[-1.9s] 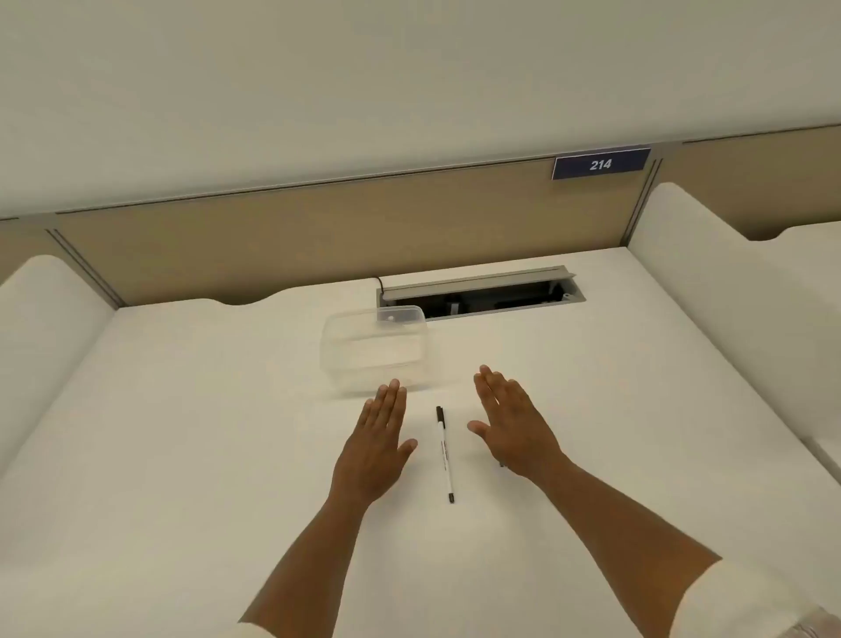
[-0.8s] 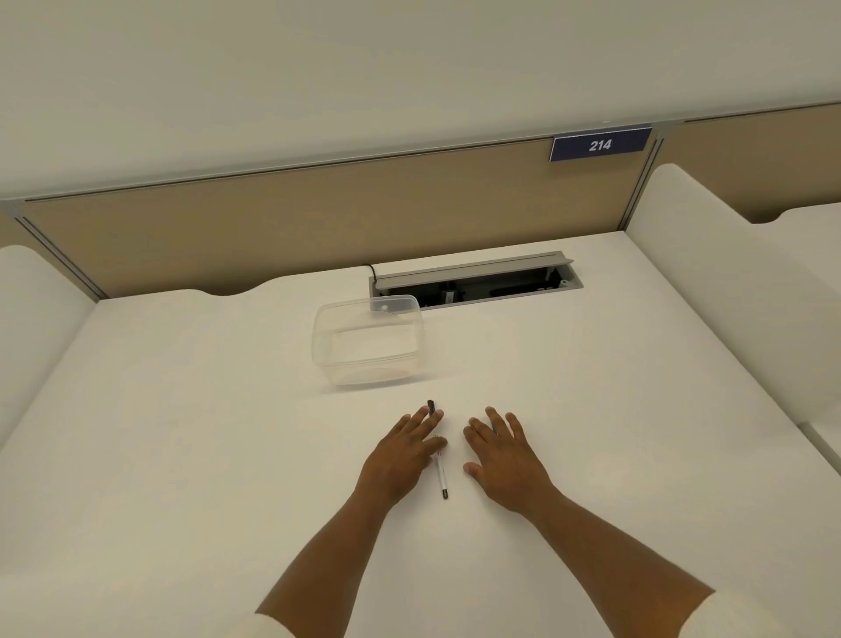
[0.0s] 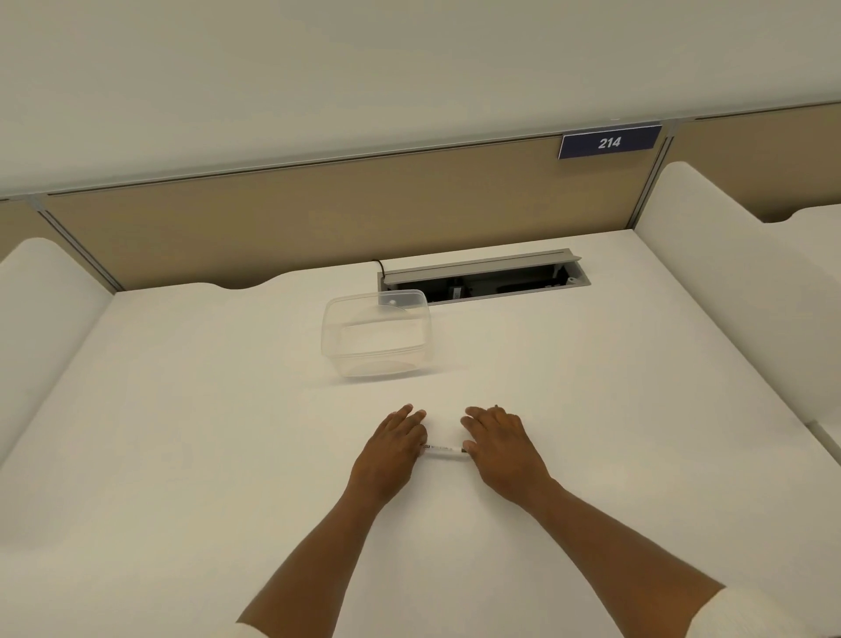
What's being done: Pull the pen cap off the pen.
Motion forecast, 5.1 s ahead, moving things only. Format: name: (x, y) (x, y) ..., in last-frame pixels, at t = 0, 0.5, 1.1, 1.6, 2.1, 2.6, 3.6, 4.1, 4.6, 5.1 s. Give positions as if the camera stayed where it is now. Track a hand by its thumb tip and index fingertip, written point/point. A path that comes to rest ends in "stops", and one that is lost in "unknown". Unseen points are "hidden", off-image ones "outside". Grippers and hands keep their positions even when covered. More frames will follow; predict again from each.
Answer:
white pen barrel with black tip: (438, 450) (422, 435) (422, 438) (423, 442) (418, 431) (415, 433) (420, 436) stops
left hand: (412, 441)/(417, 443) (401, 439)/(402, 436) (390, 444)/(406, 450) (398, 441)/(408, 457) (388, 436)/(403, 444) (386, 436)/(399, 444) (392, 437)/(400, 446) (396, 434)/(401, 443) (395, 434)/(399, 441) (413, 442)/(412, 438)
right hand: (471, 440)/(469, 428) (449, 414)/(462, 452) (447, 411)/(467, 440) (450, 428)/(459, 439) (445, 417)/(446, 441) (447, 422)/(448, 433) (452, 422)/(455, 444) (449, 428)/(455, 441) (448, 429)/(454, 443) (445, 419)/(456, 444)

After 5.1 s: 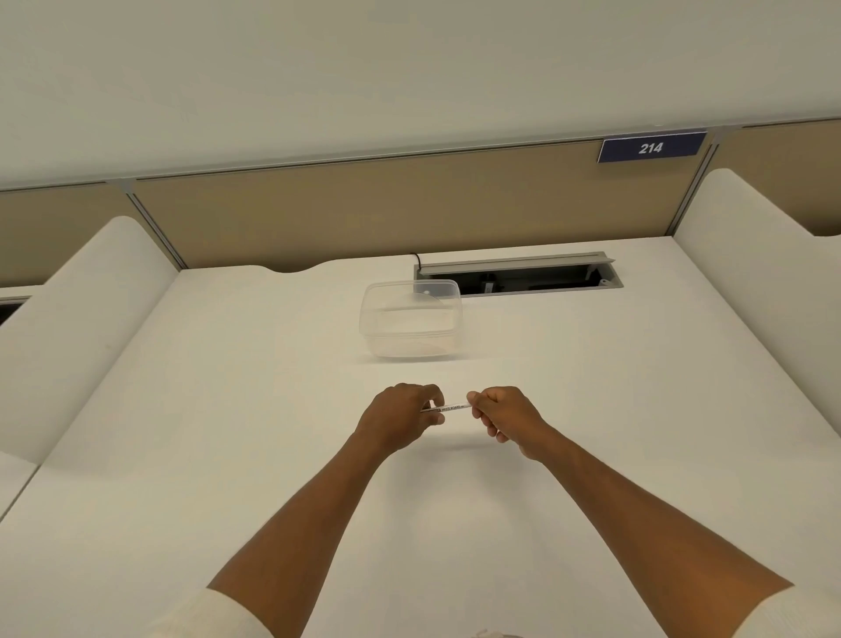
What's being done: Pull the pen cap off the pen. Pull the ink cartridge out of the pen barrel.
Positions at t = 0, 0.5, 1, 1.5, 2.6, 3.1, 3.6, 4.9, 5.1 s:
white pen barrel with black tip: (444, 409) (449, 404) (448, 402) (446, 406) (443, 406) (447, 402) (445, 390) (400, 382) (398, 381)
small black pen cap: hidden hidden hidden hidden hidden hidden hidden (492, 377) (485, 400)
left hand: (439, 412)/(437, 409) (439, 403)/(434, 406) (434, 400)/(429, 404) (434, 404)/(429, 408) (429, 402)/(426, 408) (433, 398)/(431, 404) (415, 395)/(429, 405) (391, 379)/(389, 404) (387, 382)/(391, 405)
right hand: (470, 394)/(478, 417) (464, 394)/(481, 414) (462, 392)/(471, 419) (464, 401)/(472, 420) (465, 398)/(469, 414) (467, 392)/(474, 420) (470, 380)/(474, 401) (509, 384)/(502, 390) (500, 410)/(495, 408)

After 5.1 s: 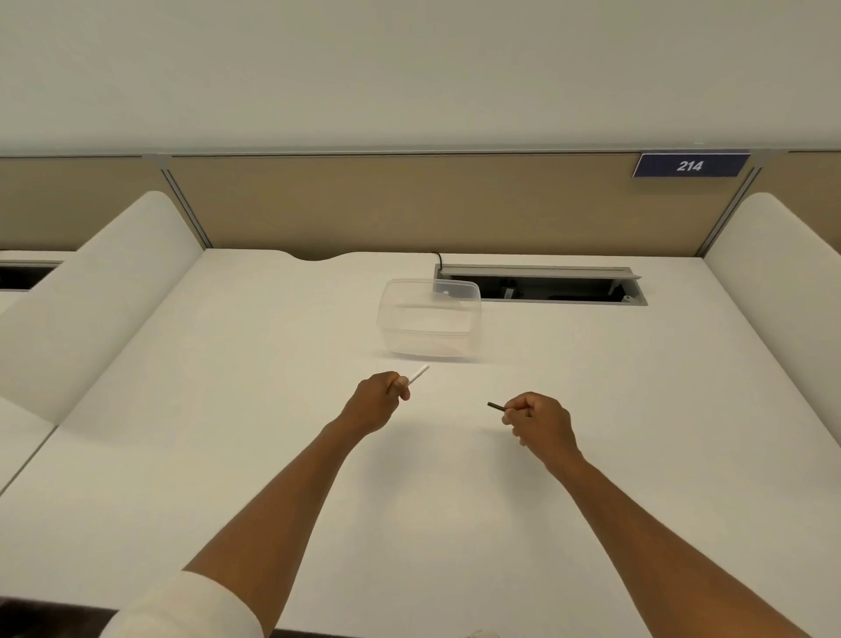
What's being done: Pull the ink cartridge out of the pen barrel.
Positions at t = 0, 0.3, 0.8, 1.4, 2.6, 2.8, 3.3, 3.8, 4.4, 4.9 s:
white pen barrel with black tip: (413, 379) (413, 388) (400, 392) (407, 395) (419, 433) (434, 416) (451, 402) (463, 400) stops
left hand: (402, 379)/(404, 402) (395, 395)/(403, 410) (382, 397)/(389, 413) (391, 399)/(397, 414) (427, 404)/(427, 420) (419, 412)/(423, 407) (418, 435)/(409, 393) (422, 429)/(417, 396) (446, 435)/(448, 422) (442, 433)/(443, 431)
right hand: (513, 419)/(507, 416) (509, 421)/(504, 423) (495, 413)/(497, 426) (489, 414)/(495, 423) (440, 409)/(429, 396) (442, 409)/(434, 406) (442, 413)/(445, 425) (451, 418)/(451, 419) (452, 419)/(453, 419) (450, 407)/(453, 413)

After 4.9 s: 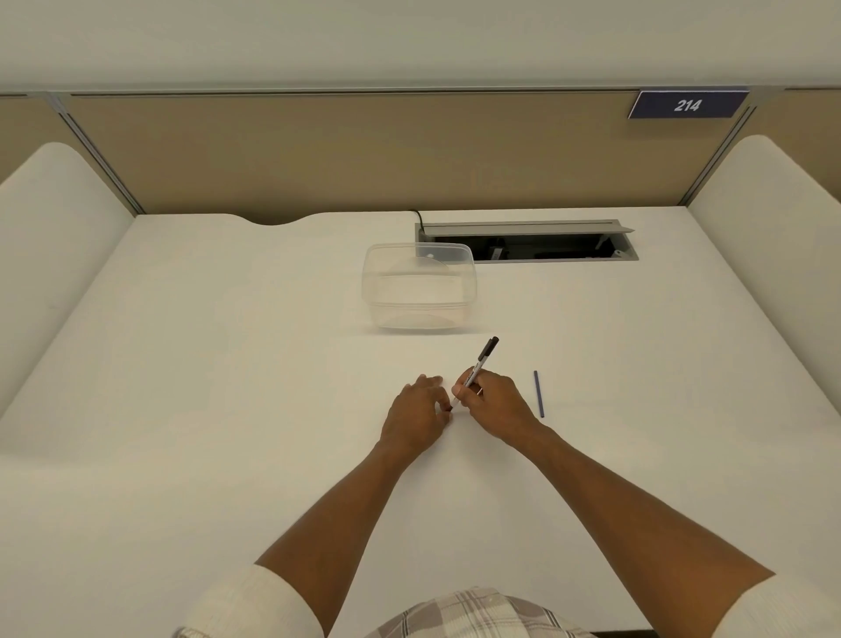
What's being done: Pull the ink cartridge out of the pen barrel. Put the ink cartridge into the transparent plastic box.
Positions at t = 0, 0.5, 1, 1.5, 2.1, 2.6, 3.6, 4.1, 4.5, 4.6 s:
white pen barrel with black tip: (473, 375) (468, 361) (472, 333) (472, 379) (463, 391) (462, 397) stops
dark blue ink cartridge: hidden (444, 406) (440, 397) (432, 397) (432, 397) (431, 397) (435, 374) (436, 301) (416, 280) (414, 279)
left hand: (447, 414)/(448, 411) (439, 416)/(441, 413) (430, 417)/(429, 416) (422, 415)/(418, 412) (419, 417)/(416, 414) (413, 405)/(412, 404) (409, 397)/(392, 360) stops
right hand: (455, 386)/(458, 392) (454, 375)/(455, 379) (455, 354)/(455, 358) (461, 409)/(477, 408) (459, 415)/(472, 410) (460, 407)/(478, 399) (458, 380)/(456, 377) (461, 302)/(456, 296) (447, 274)/(434, 277) (444, 273)/(432, 276)

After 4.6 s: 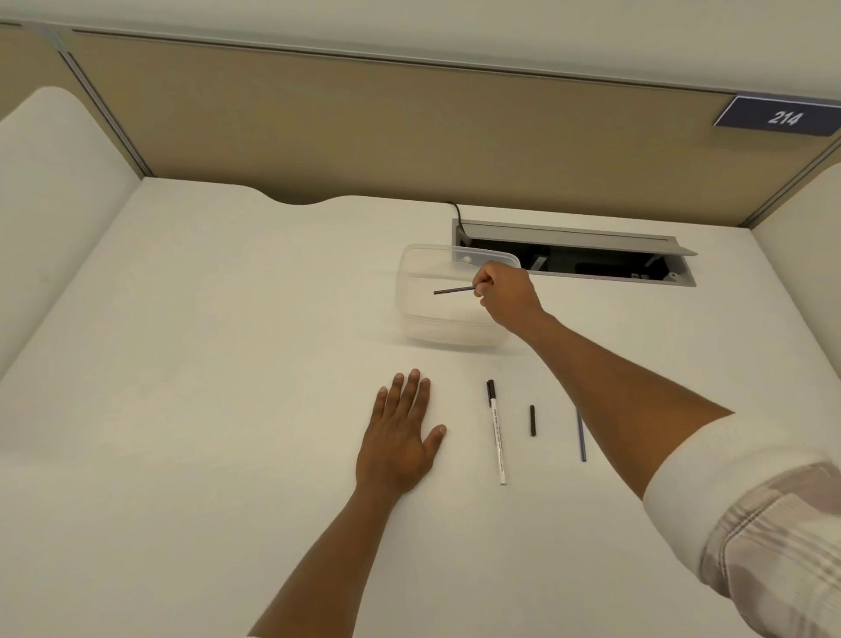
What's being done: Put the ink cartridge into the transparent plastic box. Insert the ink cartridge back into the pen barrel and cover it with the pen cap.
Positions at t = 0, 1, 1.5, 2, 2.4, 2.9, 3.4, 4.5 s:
left hand: (438, 423)/(422, 378) (438, 421)/(421, 377) (438, 421)/(421, 377) (437, 423)/(421, 379) (439, 427)/(420, 381) (443, 453)/(427, 408) (479, 468)/(499, 426) (493, 449)/(494, 449)
right hand: (489, 286)/(476, 289) (477, 302)/(477, 300) (478, 300)/(480, 301) (496, 301)/(492, 310) (524, 347)/(522, 354) (544, 442)/(540, 445) (547, 483)/(543, 469) (571, 468)/(563, 469)

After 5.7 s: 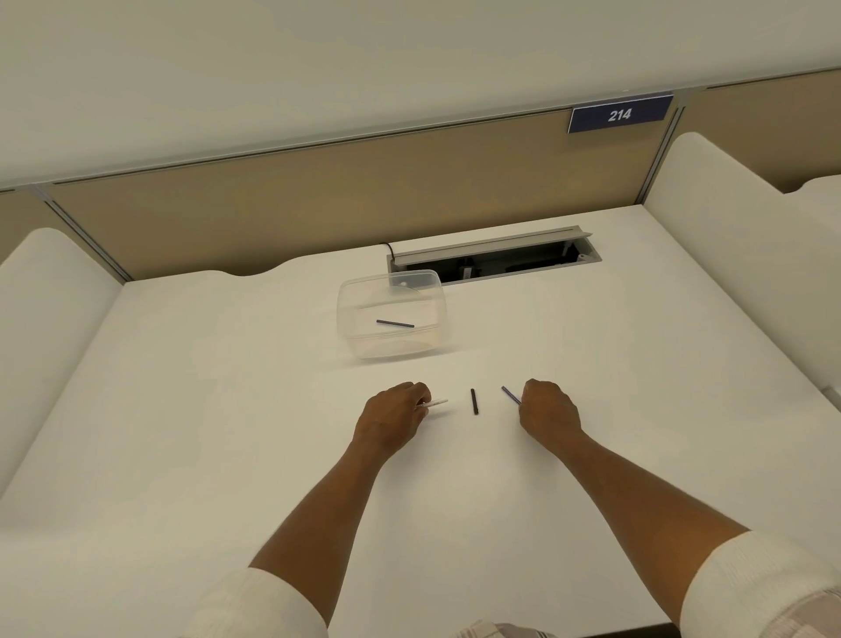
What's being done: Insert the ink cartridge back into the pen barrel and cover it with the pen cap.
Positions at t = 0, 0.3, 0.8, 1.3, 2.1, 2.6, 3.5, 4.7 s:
white pen barrel with black tip: (432, 404) (428, 408) (426, 409) (422, 413) (416, 408) (410, 404) stops
small black pen cap: (474, 401) (474, 401) (474, 401) (474, 401) (474, 401) (474, 401) (474, 401) (439, 392)
blue ink cartridge: (511, 395) (519, 395) (460, 397) (450, 413) (443, 400) hidden hidden hidden
left hand: (422, 406)/(423, 402) (418, 411)/(419, 407) (415, 412)/(421, 406) (410, 417)/(417, 412) (406, 416)/(409, 413) (400, 412)/(402, 409) stops
right hand: (535, 406)/(531, 402) (541, 404)/(539, 400) (479, 406)/(462, 403) (471, 419)/(453, 417) (455, 388)/(454, 386) (456, 393)/(449, 393) (517, 403)/(510, 398) (454, 394)/(455, 395)

